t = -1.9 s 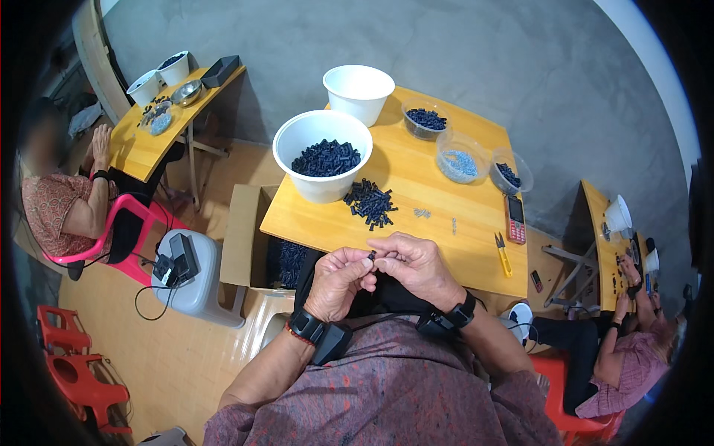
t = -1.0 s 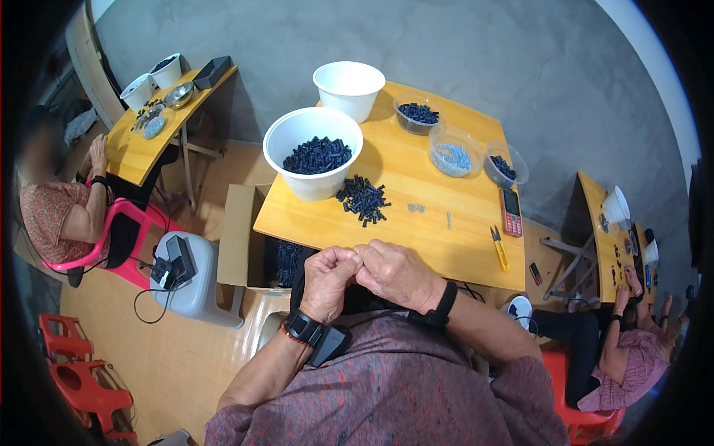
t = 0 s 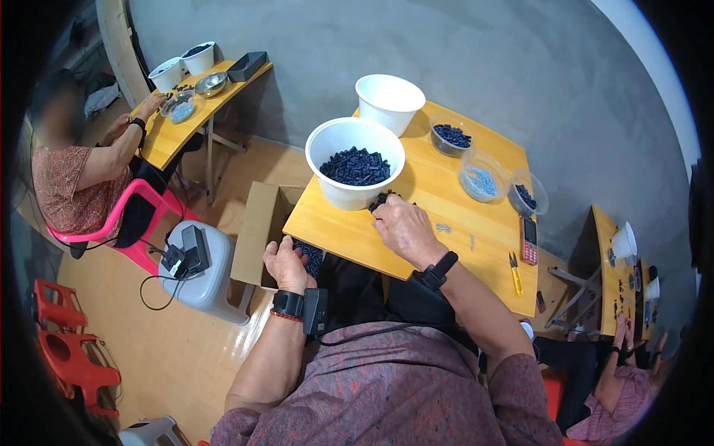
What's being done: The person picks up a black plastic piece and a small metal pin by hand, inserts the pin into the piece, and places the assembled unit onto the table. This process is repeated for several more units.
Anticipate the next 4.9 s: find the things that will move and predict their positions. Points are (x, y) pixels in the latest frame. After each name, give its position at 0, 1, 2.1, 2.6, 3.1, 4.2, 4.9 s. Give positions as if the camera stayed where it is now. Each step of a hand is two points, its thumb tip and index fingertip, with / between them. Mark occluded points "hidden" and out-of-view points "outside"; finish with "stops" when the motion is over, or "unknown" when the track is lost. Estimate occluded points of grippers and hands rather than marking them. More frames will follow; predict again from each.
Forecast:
black plastic piece: hidden (379, 247) (385, 263) (386, 265) (387, 265) (386, 262) (390, 266)
small metal pin: hidden hidden hidden hidden (409, 259) (393, 260) (395, 267)
left hand: (285, 236)/(283, 238) (370, 252)/(368, 246) (380, 261)/(380, 259) (381, 264)/(384, 261) (382, 264)/(385, 260) (376, 260)/(375, 258) (386, 269)/(380, 268)
right hand: (382, 222)/(381, 218) (383, 253)/(384, 248) (451, 234)/(452, 233) (450, 244)/(450, 242) (415, 261)/(416, 260) (395, 262)/(392, 257) (402, 264)/(399, 262)

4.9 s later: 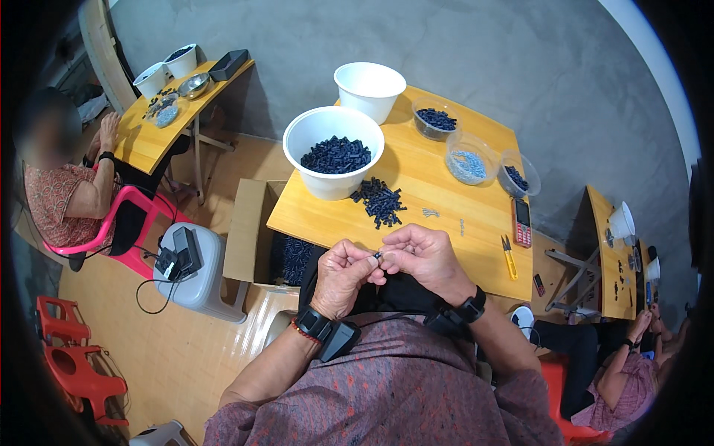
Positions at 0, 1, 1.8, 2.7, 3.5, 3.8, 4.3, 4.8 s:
small black plastic cap: hidden hidden (405, 236) (379, 250) (379, 253) (379, 254) (381, 256) (379, 261)
left hand: (372, 258)/(365, 257) (366, 252)/(364, 245) (368, 256)/(369, 247) (373, 259)/(372, 255) (378, 261)/(376, 261) (373, 260)/(375, 258) (371, 259)/(376, 259) (374, 265)/(376, 268)
right hand: (387, 252)/(384, 250) (410, 223)/(411, 219) (406, 240)/(407, 237) (386, 246)/(380, 242) (386, 258)/(381, 253) (384, 264)/(378, 246) (378, 269)/(379, 253) (380, 273)/(387, 266)

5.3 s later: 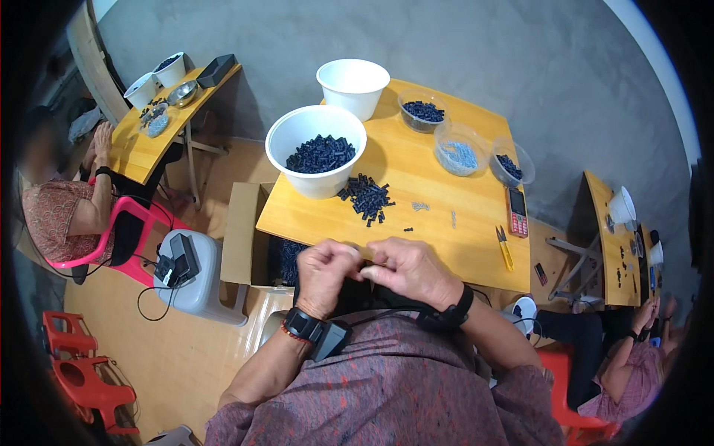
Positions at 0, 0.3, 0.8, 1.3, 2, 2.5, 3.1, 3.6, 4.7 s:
black plastic piece: (281, 239) (243, 228) hidden hidden hidden hidden hidden hidden hidden
small black plastic cap: (408, 230) (404, 230) hidden hidden (395, 180) stops
black plastic piece: hidden hidden hidden hidden (381, 228) (355, 250) (363, 253) stops
small metal pin: hidden hidden hidden hidden hidden hidden hidden (426, 212) (368, 251)
left hand: (353, 254)/(354, 258) (247, 230)/(252, 229) (258, 234)/(263, 236) (265, 231)/(271, 230) (361, 248)/(359, 235) (349, 247)/(346, 248) (359, 254)/(357, 251) (356, 254)/(360, 247) (362, 255)/(365, 249)
right hand: (376, 267)/(378, 255) (410, 233)/(410, 225) (401, 194)/(401, 195) (391, 190)/(385, 186) (384, 235)/(383, 229) (410, 224)/(407, 218) (435, 211)/(434, 208) (436, 214)/(434, 210) (372, 253)/(374, 250)

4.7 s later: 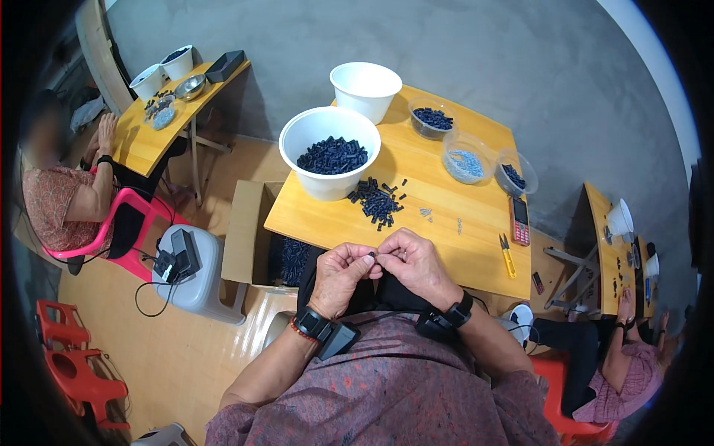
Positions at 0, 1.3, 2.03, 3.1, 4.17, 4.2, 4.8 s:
right hand: (380, 256)/(382, 253) (382, 252)/(378, 251) (383, 253)/(380, 250) (385, 250)/(384, 247) (386, 256)/(383, 257) (385, 256)/(383, 257) (424, 187)/(421, 178)

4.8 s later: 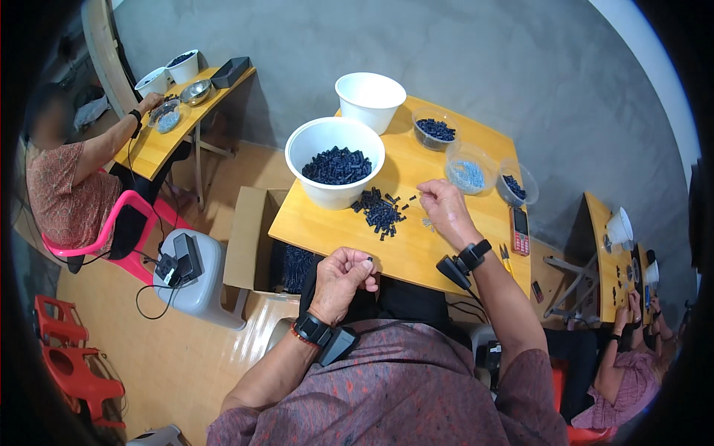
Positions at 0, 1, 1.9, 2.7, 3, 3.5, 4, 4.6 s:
small black plastic cap: (413, 197) (385, 261) hidden (382, 271) hidden hidden hidden hidden
black plastic piece: (369, 259) (379, 265) hidden (379, 271) hidden hidden hidden hidden
left hand: (370, 263)/(367, 258) (376, 269)/(377, 264) (376, 271)/(377, 271) (374, 273)/(379, 275) (368, 268)/(371, 273) (360, 260)/(362, 263) (258, 238)/(261, 243) (273, 237)/(266, 241)
right hand: (426, 197)/(422, 188) (391, 262)/(384, 256) (387, 268)/(381, 266) (380, 284)/(389, 276) (372, 283)/(381, 275) (366, 274)/(365, 259) (385, 240)/(382, 234) (382, 231)/(377, 230)

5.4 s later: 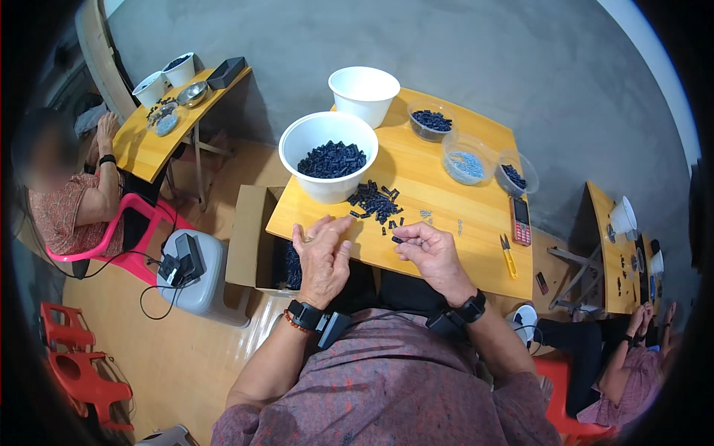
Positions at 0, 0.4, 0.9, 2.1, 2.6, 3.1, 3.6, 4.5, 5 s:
black plastic piece: (397, 240) (374, 252) (371, 252) (363, 254) (360, 252) (365, 253) (369, 253) (376, 257) (377, 258)
small metal pin: hidden hidden hidden hidden hidden hidden (410, 244) (382, 253) (381, 258)
left hand: (348, 248)/(352, 226) (371, 254)/(369, 243) (371, 253)/(369, 249) (357, 254)/(359, 251) (356, 252)/(356, 250) unknown
right hand: (399, 248)/(396, 234) (385, 254)/(380, 241) (397, 244)/(396, 237) (438, 221)/(439, 219) (442, 226)/(442, 222) (440, 226)/(441, 227) (417, 243)/(415, 238) (389, 254)/(386, 244) (387, 257)/(384, 251)

